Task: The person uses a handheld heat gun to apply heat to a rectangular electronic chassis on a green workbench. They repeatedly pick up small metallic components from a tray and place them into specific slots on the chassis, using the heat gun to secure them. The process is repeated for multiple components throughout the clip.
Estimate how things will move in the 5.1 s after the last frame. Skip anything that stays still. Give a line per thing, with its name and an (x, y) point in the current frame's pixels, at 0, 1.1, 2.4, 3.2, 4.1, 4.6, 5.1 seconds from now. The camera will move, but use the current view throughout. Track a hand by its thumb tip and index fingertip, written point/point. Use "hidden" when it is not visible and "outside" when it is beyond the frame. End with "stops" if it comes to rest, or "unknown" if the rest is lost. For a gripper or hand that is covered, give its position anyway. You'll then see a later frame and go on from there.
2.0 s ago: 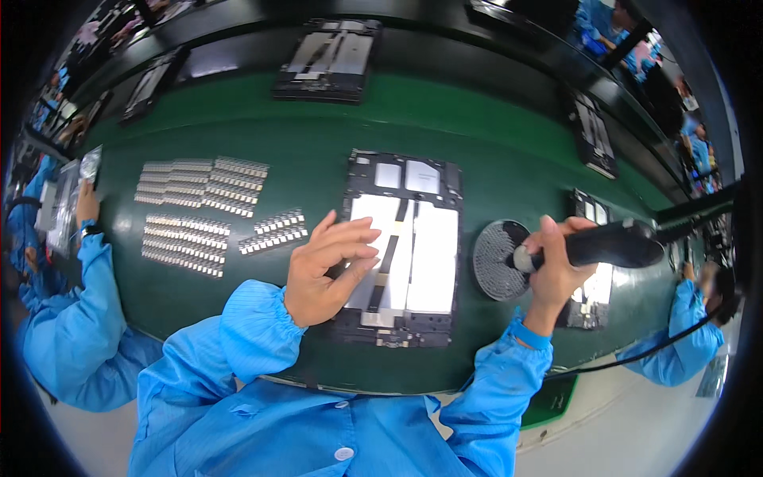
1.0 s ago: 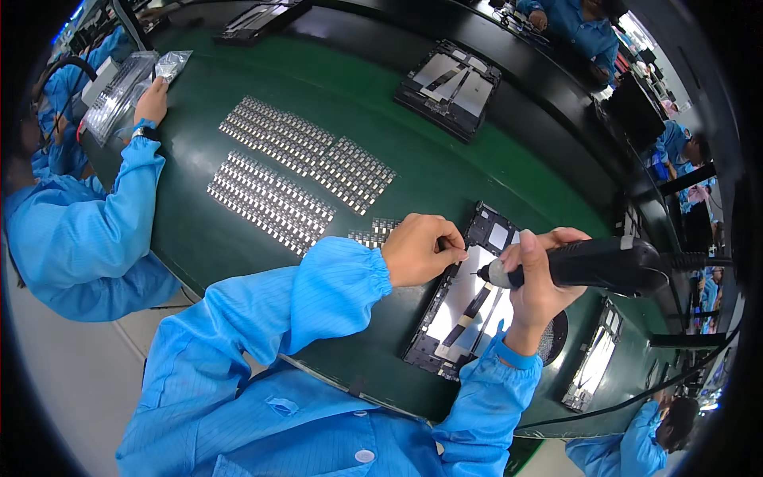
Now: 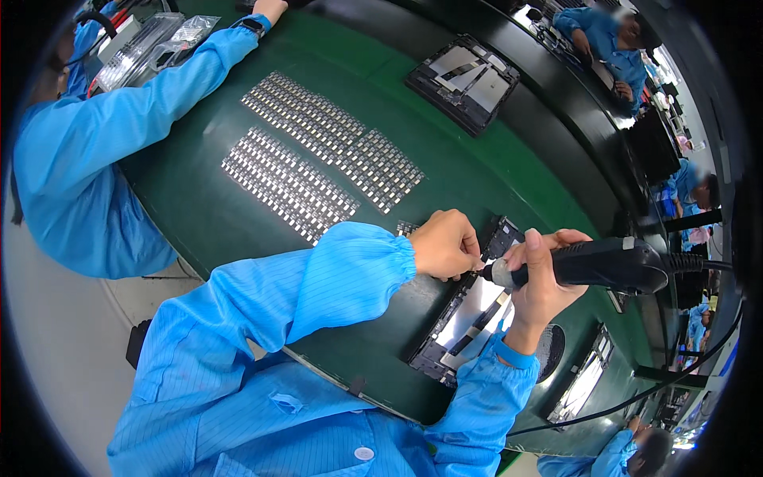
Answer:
black electric screwdriver: (581, 265) (576, 258) (565, 249) (610, 396) (599, 373) (607, 386) (581, 289)
left hand: (477, 266)/(469, 264) (441, 208)/(438, 202) (395, 240)/(395, 230) (514, 252)/(509, 243) (496, 264)/(498, 262) (433, 250)/(437, 245) (444, 260)/(444, 254)
right hand: (530, 232)/(561, 228) (513, 231)/(548, 217) (507, 225)/(526, 229) (615, 429)/(621, 369) (604, 399)/(597, 344) (618, 425)/(628, 351) (617, 331)/(569, 246)

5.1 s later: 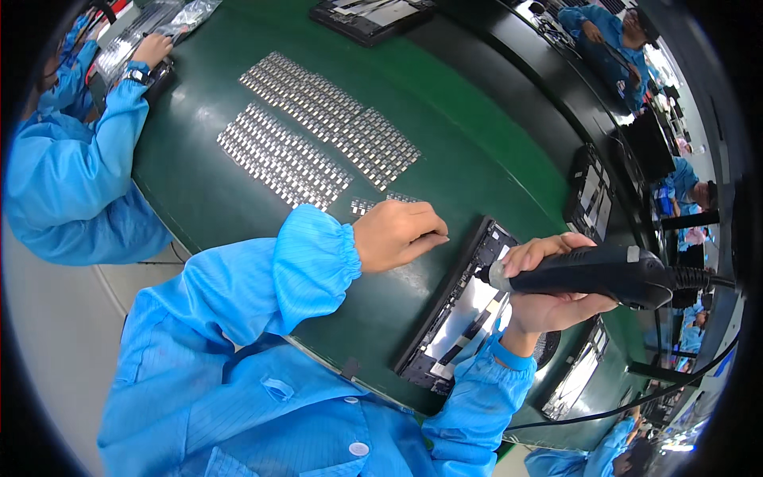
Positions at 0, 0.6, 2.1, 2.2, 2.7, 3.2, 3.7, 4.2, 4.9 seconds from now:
black electric screwdriver: (581, 273) (573, 273) (569, 360) (565, 359) (552, 346) (571, 343) (597, 380) (599, 372) (596, 366)
black tablet chassis with silver panels: (589, 194) (589, 194) (589, 194) (589, 194) (585, 188) (581, 195) (493, 291) (483, 299) (483, 299)
left hand: (439, 241)/(440, 235) (438, 235)/(442, 227) (483, 184)/(502, 177) (494, 190)/(515, 183) (524, 189)/(553, 157) (533, 197)/(562, 186) (411, 341)/(447, 328) (425, 373)/(444, 355) (443, 310)/(455, 310)
right hand: (617, 317)/(569, 228) (612, 318)/(562, 229) (580, 383)/(564, 328) (571, 383)/(555, 324) (555, 371)/(533, 322) (575, 363)/(556, 332) (600, 405)/(596, 352) (605, 396)/(598, 345) (600, 387)/(592, 339)

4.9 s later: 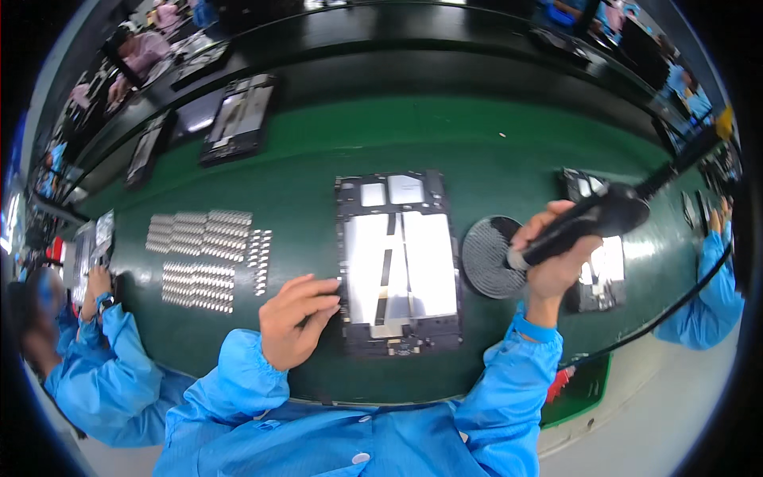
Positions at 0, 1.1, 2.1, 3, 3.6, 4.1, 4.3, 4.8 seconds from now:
black electric screwdriver: (578, 227) (435, 190) (373, 167) (368, 173) (531, 247) (603, 260) (601, 268) (583, 250)
short strip of small metal clips: (259, 260) (259, 260) (259, 260) (259, 260) (314, 268) (313, 271) (298, 281) (279, 262)
left hand: (333, 306)/(336, 299) (358, 236)/(345, 226) (358, 234)/(351, 237) (357, 233)/(353, 234) (329, 315)/(338, 295) (306, 281)/(293, 261) (294, 286)/(287, 270) (289, 271)/(288, 268)
right hand: (602, 248)/(551, 202) (529, 218)/(383, 154) (426, 163)/(343, 141) (409, 182)/(343, 154) (587, 273)/(512, 183) (562, 238)/(592, 224) (557, 246)/(588, 234) (536, 233)/(568, 218)

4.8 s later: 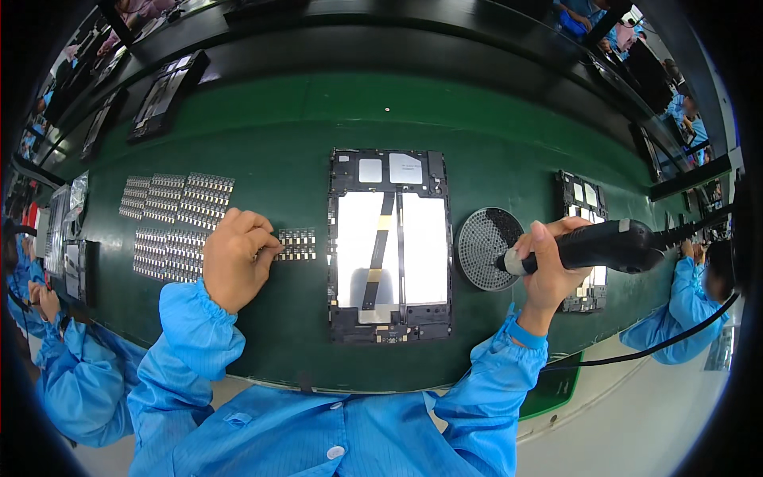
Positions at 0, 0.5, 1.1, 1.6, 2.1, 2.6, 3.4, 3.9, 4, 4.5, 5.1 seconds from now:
black electric screwdriver: (581, 248) (580, 246) (592, 260) (455, 159) (445, 157) (394, 131) (382, 139) (394, 135) (394, 135) (392, 134) (399, 133)
left hand: (273, 247)/(272, 243) (304, 279)/(301, 273) (305, 269)/(305, 264) (344, 281)/(344, 276) (346, 279)/(342, 273) (350, 278)/(346, 270) (340, 281)/(353, 264) stops
right hand: (536, 226)/(568, 216) (531, 223)/(562, 216) (551, 233)/(581, 220) (385, 148)/(422, 123) (383, 146)/(417, 116) (337, 137)/(365, 103) (327, 147)/(347, 114) (338, 137)/(367, 99) (338, 136)/(367, 100) (336, 139)/(364, 104) (333, 146)/(361, 114)

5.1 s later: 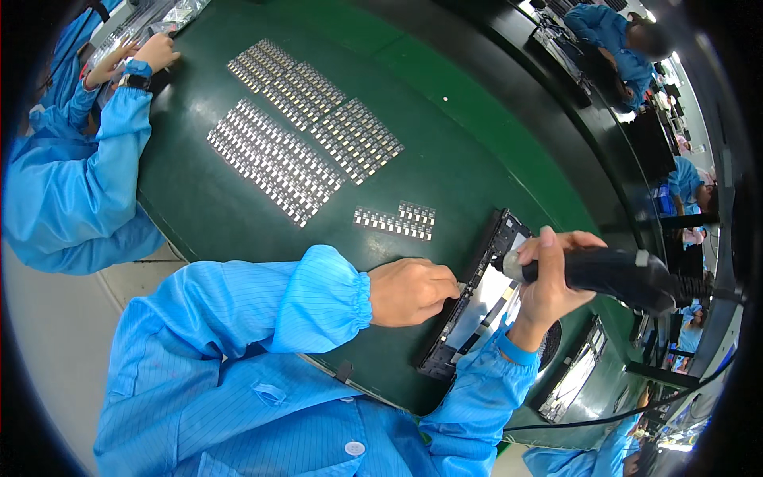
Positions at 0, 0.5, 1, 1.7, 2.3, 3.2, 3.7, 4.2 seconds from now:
black electric screwdriver: (593, 271) (586, 390) (556, 371) (507, 413) (525, 410) (573, 383) (576, 364) (574, 369)
black tablet chassis with silver panels: (479, 298) (509, 311) (555, 84) stops
black tablet chassis with silver panels: (572, 370) (572, 370) (572, 370) (566, 360) (589, 346) (498, 274) (465, 319) (454, 333)
left hand: (438, 305)/(455, 294) (435, 383)/(456, 375) (524, 211)/(545, 203) (515, 409)/(556, 392) (563, 369)/(578, 371) (416, 296)/(445, 302) (492, 258)/(513, 218) (513, 239)/(513, 210)
right hand: (545, 230)/(577, 230) (572, 362)/(597, 362) (513, 345)/(546, 341) (477, 468)/(478, 442) (489, 464)/(497, 438) (514, 402)/(548, 380) (531, 378)/(552, 328) (524, 384)/(545, 335)

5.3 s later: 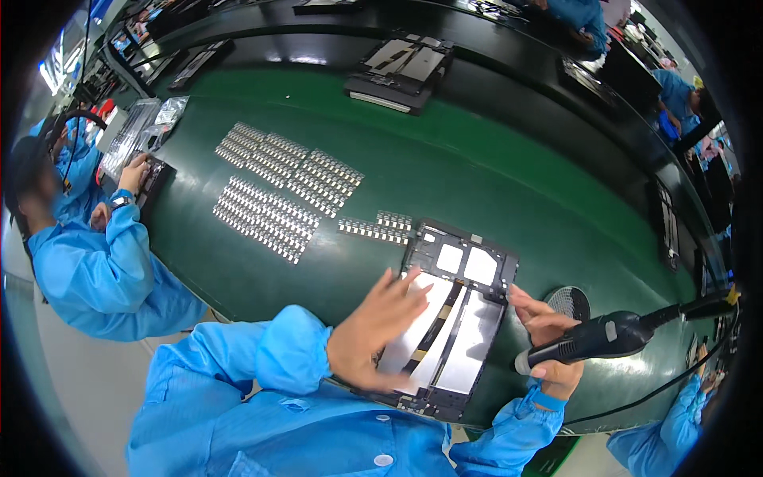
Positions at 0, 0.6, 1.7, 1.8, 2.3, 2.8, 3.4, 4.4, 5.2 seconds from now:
black electric screwdriver: (587, 341) (586, 342) (622, 305) (619, 295) (627, 333) (621, 328) stops
left hand: (411, 373)/(430, 302) (394, 409)/(425, 365) (398, 308)/(428, 266) (396, 305)/(428, 264) (417, 314)/(446, 298) (421, 306)/(429, 302) (408, 289)/(409, 279) (411, 281)/(410, 273) (395, 317)/(407, 286)
right hand: (536, 377)/(534, 321) (535, 381)/(527, 326) (582, 277)/(614, 262) (579, 267)/(615, 248) (598, 302)/(621, 304) (593, 299)/(617, 296) stops

